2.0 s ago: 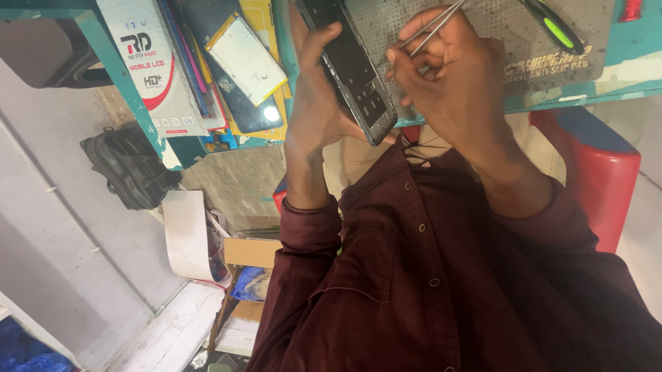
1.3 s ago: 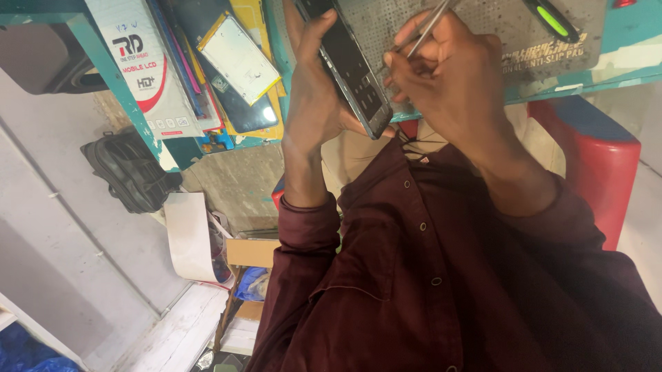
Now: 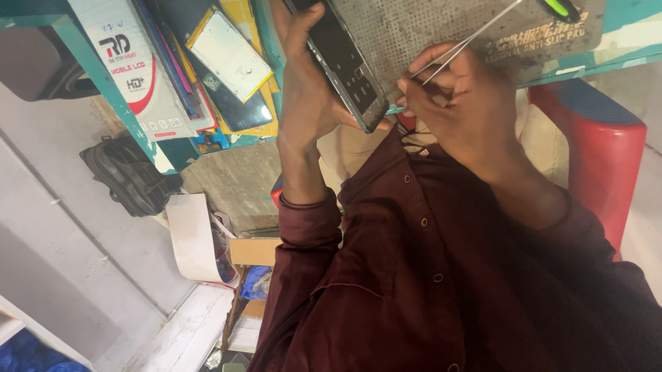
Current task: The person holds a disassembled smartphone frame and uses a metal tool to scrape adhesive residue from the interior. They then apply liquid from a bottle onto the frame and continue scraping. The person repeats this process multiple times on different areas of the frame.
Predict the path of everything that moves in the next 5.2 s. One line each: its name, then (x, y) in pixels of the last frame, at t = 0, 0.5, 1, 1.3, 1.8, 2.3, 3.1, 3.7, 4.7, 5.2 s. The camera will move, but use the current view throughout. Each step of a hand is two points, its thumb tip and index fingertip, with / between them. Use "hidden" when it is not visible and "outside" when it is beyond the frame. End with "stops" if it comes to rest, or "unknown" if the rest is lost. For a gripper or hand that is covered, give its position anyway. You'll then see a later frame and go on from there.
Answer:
black smartphone frame: (334, 52) (336, 54) (324, 56) (310, 66) (283, 130) (270, 131) (269, 122) (268, 129) (321, 174) (322, 164)
metal tweezers: (468, 40) (462, 43) (411, 31) (374, 49) stops
green and black toothbrush: (553, 5) (553, 5) (553, 5) (466, 13) (414, 127) (376, 209) (343, 150) (367, 156) (377, 158) (387, 143)
left hand: (386, 125)/(314, 11) (388, 127)/(315, 15) (386, 135)/(295, 31) (379, 146)/(280, 33) (359, 208)/(239, 113) (331, 186)/(239, 110) (358, 192)/(250, 129) (356, 197)/(246, 136) (371, 229)/(286, 163) (374, 217)/(284, 150)
right hand: (405, 83)/(417, 63) (405, 87)/(418, 65) (394, 83)/(410, 45) (457, 7)/outside (431, 102)/(415, 84) (409, 186)/(388, 183) (395, 138)/(364, 122) (412, 150)/(384, 132) (429, 146)/(395, 123) (438, 119)/(408, 96)

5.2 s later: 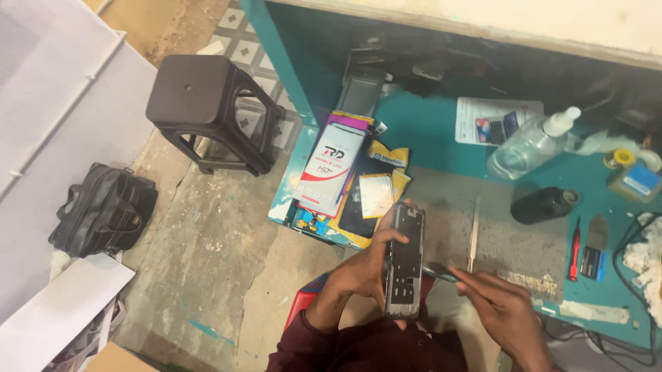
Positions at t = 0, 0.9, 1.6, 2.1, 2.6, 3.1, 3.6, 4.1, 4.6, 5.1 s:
black smartphone frame: (405, 260) (426, 269) (437, 261) (435, 248) (442, 280) (447, 296) (446, 301) (446, 307) (445, 313) (446, 315)
green and black toothbrush: (447, 274) (475, 275) (479, 273) (510, 248) (516, 212) (513, 221) stops
black bottle of cleaner liquid: (542, 205) (542, 205) (542, 205) (542, 205) (542, 205) (542, 205) (558, 224) (591, 262) (585, 267) (588, 270)
left hand: (399, 324)/(405, 236) (407, 329)/(427, 247) (423, 330)/(442, 240) (429, 316)/(436, 226) (422, 351)/(439, 271) (430, 367)/(442, 296) outside/(440, 299) outside/(439, 309) outside/(438, 311) outside/(439, 315)
right hand: (462, 286)/(455, 263) (474, 281)/(472, 257) (477, 288)/(477, 262) (497, 266)/(503, 241) (499, 248)/(511, 235) (511, 234)/(580, 216) (521, 225)/(582, 210) (539, 259)/(572, 269) (523, 268)/(561, 278) (523, 274)/(556, 281)

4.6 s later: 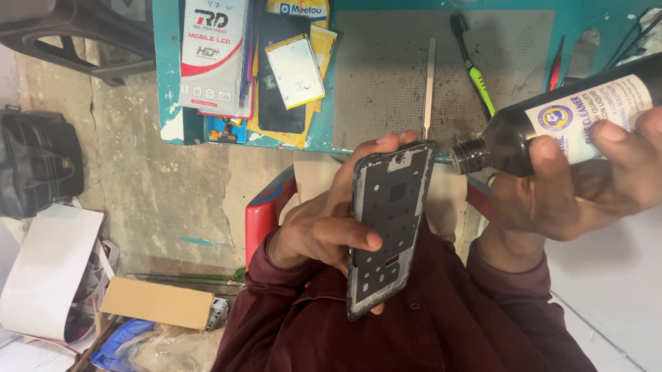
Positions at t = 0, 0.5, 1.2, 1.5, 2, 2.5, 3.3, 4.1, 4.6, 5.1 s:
black smartphone frame: (389, 228) (392, 228) (391, 222) (390, 219) (388, 214) (387, 211) (388, 206) (384, 200) (386, 129) (391, 105)
black bottle of cleaner liquid: (574, 119) (577, 121) (567, 126) (559, 131) (553, 140) (544, 150) (542, 161) (537, 168) (541, 65) (538, 42)
left hand: (375, 310)/(371, 241) (388, 294)/(376, 241) (380, 300)/(375, 234) (375, 306)/(375, 235) (375, 303)/(373, 229) (379, 298)/(371, 224) (381, 291)/(372, 219) (380, 287)/(370, 210) (399, 204)/(390, 110) (395, 170)/(400, 80)
right hand: (487, 137)/(538, 145) (487, 144)/(530, 150) (509, 138)/(518, 160) (471, 163)/(511, 163) (475, 167)/(505, 171) (457, 172)/(493, 179) (486, 167)/(499, 192) (470, 183)/(496, 200) (506, 82)/(574, 46) (512, 97)/(552, 78)

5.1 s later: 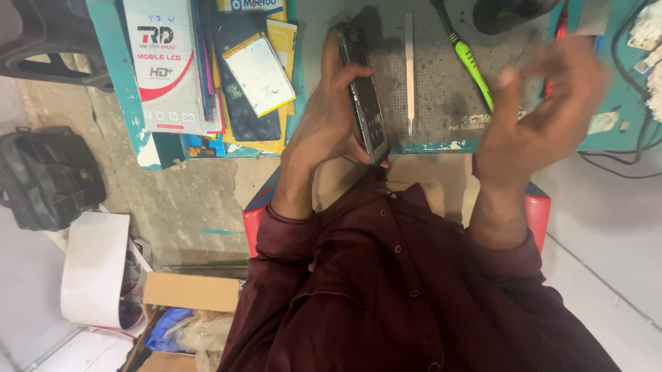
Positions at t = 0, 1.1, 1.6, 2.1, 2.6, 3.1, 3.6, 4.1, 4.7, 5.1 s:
metal tweezers: (410, 71) (411, 21) (397, 17) (390, 15) (386, 20) (393, 29) (411, 44) (418, 52) (408, 33) (410, 43)
left hand: (379, 161)/(365, 69) (375, 172)/(348, 80) (376, 171)/(348, 79) (373, 169)/(347, 81) (376, 149)/(358, 73) (372, 134)/(363, 60) (366, 118)/(362, 61) (381, 155)/(364, 63) (379, 158)/(366, 63) (380, 148)/(366, 63)
right hand: (489, 74)/(527, 52) (391, 38)/(415, 10) (384, 30)/(412, 6) (380, 29)/(407, 11) (379, 32)/(399, 26) (379, 41)/(403, 27) (393, 54)/(420, 25) (397, 55)/(422, 33) (387, 41)/(406, 32) (391, 54)/(419, 30)

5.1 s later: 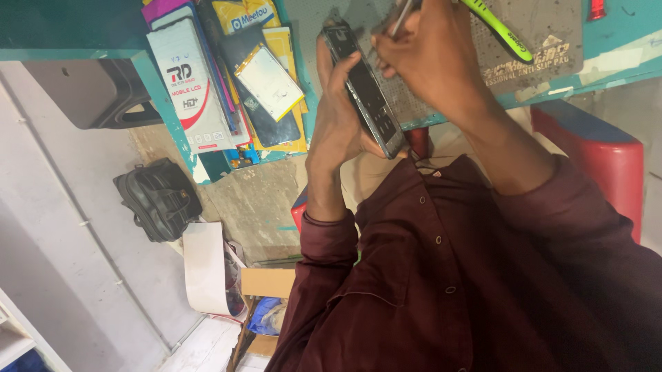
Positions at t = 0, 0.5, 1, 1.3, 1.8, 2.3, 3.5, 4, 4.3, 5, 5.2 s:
black smartphone frame: (364, 90) (364, 91) (365, 99) (367, 95) (383, 95) (390, 93) (390, 109) (386, 101) (386, 96) stops
metal tweezers: (401, 19) (422, 30) (402, 12) outside outside outside outside outside outside outside outside
left hand: (397, 135)/(353, 58) (394, 123)/(353, 56) (391, 135)/(356, 69) (390, 118)/(353, 63) (414, 145)/(364, 68) (424, 144)/(372, 56) (382, 101)/(375, 73) (416, 156)/(375, 73) (404, 122)/(371, 67) (403, 133)/(367, 76) (378, 89)/(372, 64)
right hand: (379, 40)/(402, 4) (382, 53)/(412, 13) (372, 35)/outside (378, 46)/(404, 9) (373, 36)/outside (387, 13)/outside (400, 12)/outside (397, 6)/outside outside (377, 2)/outside outside

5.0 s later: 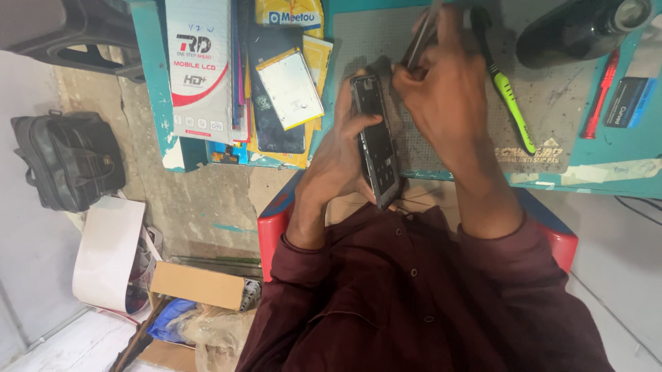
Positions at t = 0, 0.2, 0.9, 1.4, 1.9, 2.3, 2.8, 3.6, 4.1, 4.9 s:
black smartphone frame: (375, 141) (377, 139) (373, 137) (371, 136) (376, 132) stops
metal tweezers: (421, 37) (424, 37) (436, 50) (430, 53) (430, 61) (443, 77) (444, 90) (445, 99) (439, 95) (443, 103)
left hand: (383, 179)/(372, 121) (371, 134)/(377, 112) (399, 188)/(373, 113) (390, 178)/(372, 112) (391, 164)/(382, 105) (378, 137)/(382, 101) (393, 148)/(385, 100) (402, 193)/(380, 103) (406, 190)/(382, 100) (407, 183)/(382, 103)
right hand: (402, 67)/(441, 6) (404, 56)/(428, 14) (401, 69)/(434, 47) (402, 69)/(442, 29) (402, 90)/(436, 46) (407, 100)/(440, 68) (405, 116)/(438, 87) (403, 119)/(439, 95) stops

